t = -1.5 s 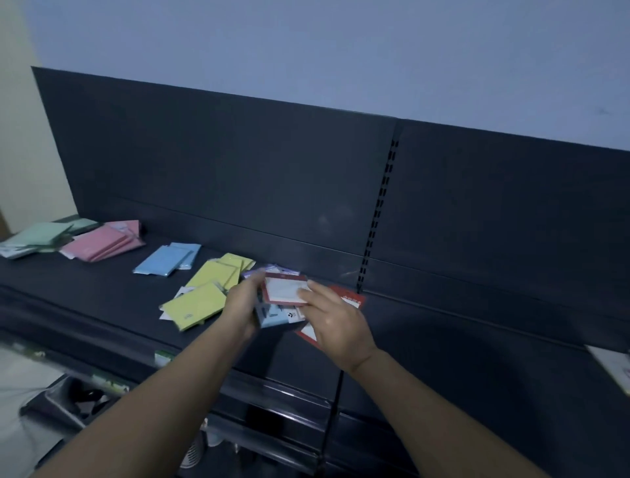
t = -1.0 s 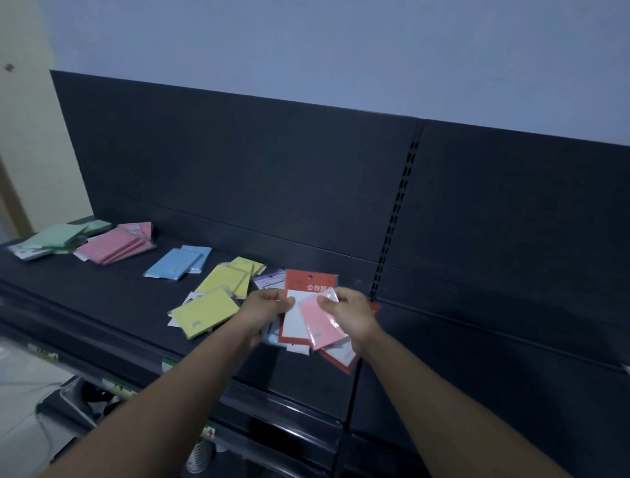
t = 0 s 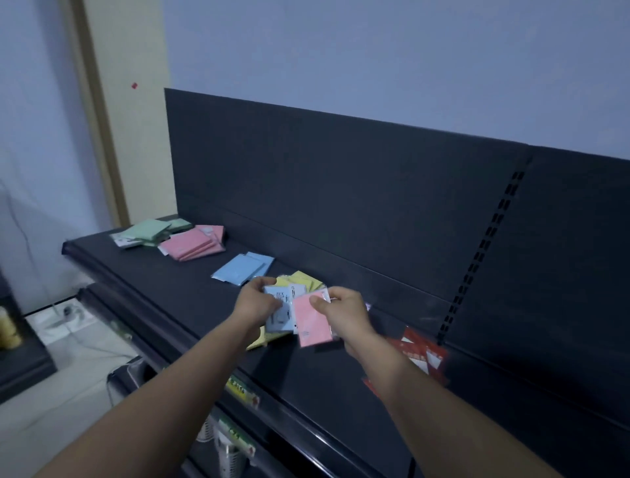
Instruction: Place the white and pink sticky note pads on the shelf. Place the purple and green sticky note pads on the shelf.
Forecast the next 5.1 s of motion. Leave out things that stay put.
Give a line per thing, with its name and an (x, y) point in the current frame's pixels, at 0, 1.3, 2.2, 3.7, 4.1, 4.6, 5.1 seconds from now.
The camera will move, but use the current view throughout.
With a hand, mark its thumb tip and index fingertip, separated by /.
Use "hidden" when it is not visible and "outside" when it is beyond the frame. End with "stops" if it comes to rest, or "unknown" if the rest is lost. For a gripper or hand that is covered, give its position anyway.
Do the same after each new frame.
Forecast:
small pink sticky note pad: (312, 319) (229, 239) (147, 224) hidden hidden hidden hidden
blue sticky note pad: (282, 306) (223, 265) (219, 270) stops
left hand: (277, 306)/(277, 285) (219, 277)/(216, 270) (160, 241)/(162, 240) (340, 328)/(351, 315) (450, 383)/(458, 374) outside outside
right hand: (311, 298)/(312, 301) (258, 241)/(258, 247) (184, 239)/(191, 237) (384, 374)/(412, 352) (515, 468)/(559, 454) outside outside

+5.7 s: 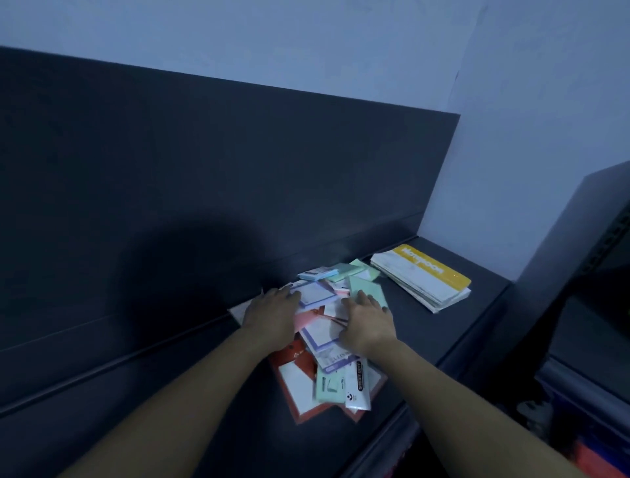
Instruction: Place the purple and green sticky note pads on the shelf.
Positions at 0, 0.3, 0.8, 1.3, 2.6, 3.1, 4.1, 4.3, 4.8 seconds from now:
purple-bordered note pad: (313, 293) (313, 293) (305, 300) (284, 310) outside hidden hidden hidden hidden
green sticky note pad: (368, 291) (368, 291) (354, 291) (349, 294) outside hidden hidden hidden hidden
left hand: (292, 317)/(298, 293) (297, 302)/(300, 293) (298, 316)/(292, 309) (265, 332)/(265, 328) outside unknown
right hand: (339, 330)/(344, 302) (327, 313)/(345, 319) (324, 320)/(336, 316) (346, 320)/(337, 312) outside unknown

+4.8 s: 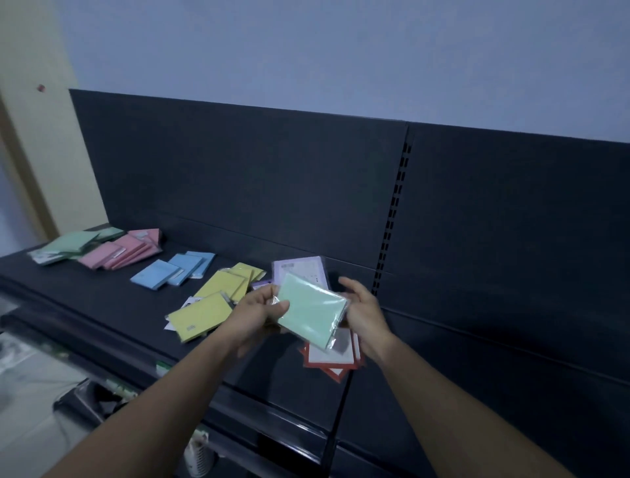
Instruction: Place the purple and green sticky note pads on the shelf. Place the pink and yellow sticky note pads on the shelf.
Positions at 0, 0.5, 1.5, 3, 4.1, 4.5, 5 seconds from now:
purple-bordered note pad: (300, 272) (293, 286) (270, 300) stops
green sticky note pad: (310, 309) (244, 265) (208, 263) (77, 227) (99, 232) (99, 232) hidden
left hand: (289, 304)/(296, 297) (227, 270)/(232, 266) (185, 270)/(184, 250) (59, 226)/(46, 227) (128, 226)/(138, 220) (176, 255)/(185, 246) (258, 312)/(273, 300)
right hand: (337, 297)/(334, 280) (301, 279)/(302, 283) (213, 263)/(220, 258) (72, 232)/(88, 227) (137, 236)/(153, 230) (190, 276)/(211, 267) (276, 353)/(301, 344)

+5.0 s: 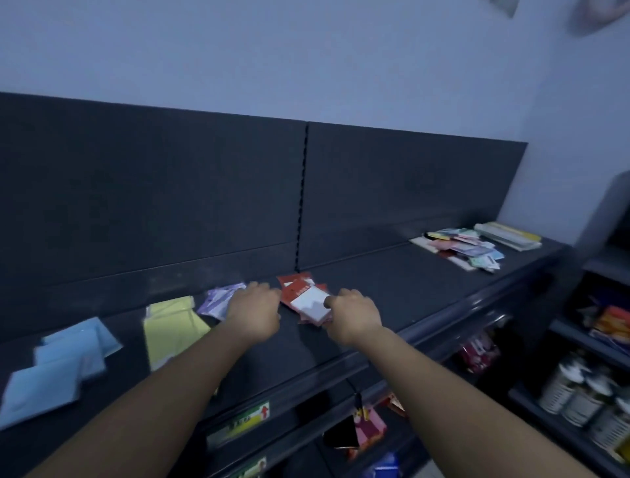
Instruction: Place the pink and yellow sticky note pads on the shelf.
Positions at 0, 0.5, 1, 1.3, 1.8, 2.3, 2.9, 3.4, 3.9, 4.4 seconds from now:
purple-bordered note pad: hidden (473, 247) (473, 247) (473, 247) (473, 247) (460, 237) (462, 237) (460, 229) (434, 236) (402, 245)
large yellow sticky note pad: (424, 243) (424, 243) (424, 243) (424, 243) (424, 243) (439, 248) (437, 242) (435, 236) (415, 262) (406, 274)
large pink sticky note pad: hidden (443, 246) (443, 246) (443, 246) (443, 246) (441, 240) (441, 243) (430, 218) (392, 242) (383, 261)
left hand: (279, 309)/(276, 294) (367, 274)/(365, 266) (428, 260)/(423, 254) (450, 253)/(445, 247) (455, 252)/(443, 243) (435, 237)/(434, 239) (436, 251)/(434, 237) (430, 230)/(432, 231) (394, 249)/(400, 249) (402, 275)/(398, 266)
right hand: (326, 319)/(328, 304) (404, 288)/(407, 277) (459, 270)/(461, 262) (483, 260)/(482, 253) (474, 256)/(472, 247) (464, 247)/(465, 245) (463, 246)/(465, 242) (467, 226)/(461, 227) (424, 243)/(417, 245) (407, 248)/(400, 249)

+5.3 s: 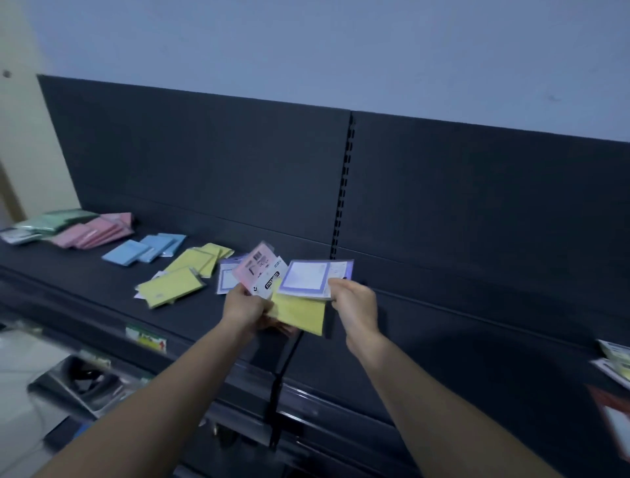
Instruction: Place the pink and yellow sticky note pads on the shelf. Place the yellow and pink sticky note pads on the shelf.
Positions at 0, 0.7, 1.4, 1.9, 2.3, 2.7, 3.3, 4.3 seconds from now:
purple-bordered note pad: (315, 279) (226, 294) (217, 286) stops
large yellow sticky note pad: (298, 309) (174, 267) (184, 268) (165, 273) stops
large pink sticky note pad: (260, 270) (126, 234) (114, 232) (95, 244) (43, 235) (38, 232) stops
left hand: (269, 308)/(266, 286) (143, 270)/(141, 253) (106, 248)/(117, 248) (82, 266)/(95, 243) (38, 248)/(40, 243) (38, 248)/(39, 240) (39, 235)/(48, 236) (181, 263)/(193, 251)
right hand: (331, 294)/(324, 298) (251, 281)/(258, 265) (189, 264)/(203, 251) (132, 240)/(141, 237) (81, 238)/(90, 226) (71, 237)/(86, 225) (75, 238)/(87, 232) (201, 285)/(225, 270)

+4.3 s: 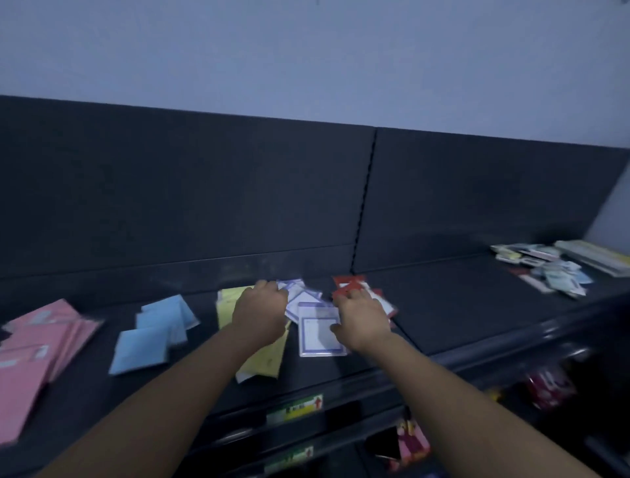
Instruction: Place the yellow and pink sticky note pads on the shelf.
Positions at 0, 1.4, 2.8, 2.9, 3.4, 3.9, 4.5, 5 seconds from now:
small yellow sticky note pad: hidden (533, 240) (519, 247) (515, 242) (502, 235) (494, 246) (441, 275) (344, 306)
small pink sticky note pad: hidden hidden hidden (509, 252) (503, 247) (487, 245) (445, 274) (356, 316)
small yellow sticky note pad with barcode: hidden (571, 259) (557, 262) (556, 259) (529, 247) (512, 254) (451, 279) (354, 324)
left hand: (285, 313)/(283, 296) (508, 276)/(501, 267) (503, 254)/(502, 251) (503, 252)/(500, 251) (501, 239)/(500, 244) (483, 257)/(484, 251) (429, 278)/(422, 276) (329, 318)/(320, 313)
right hand: (330, 321)/(334, 298) (543, 288)/(549, 277) (543, 269)/(550, 265) (543, 266)/(551, 262) (529, 253)/(522, 248) (503, 261)/(496, 255) (441, 273)/(435, 271) (356, 299)/(359, 314)

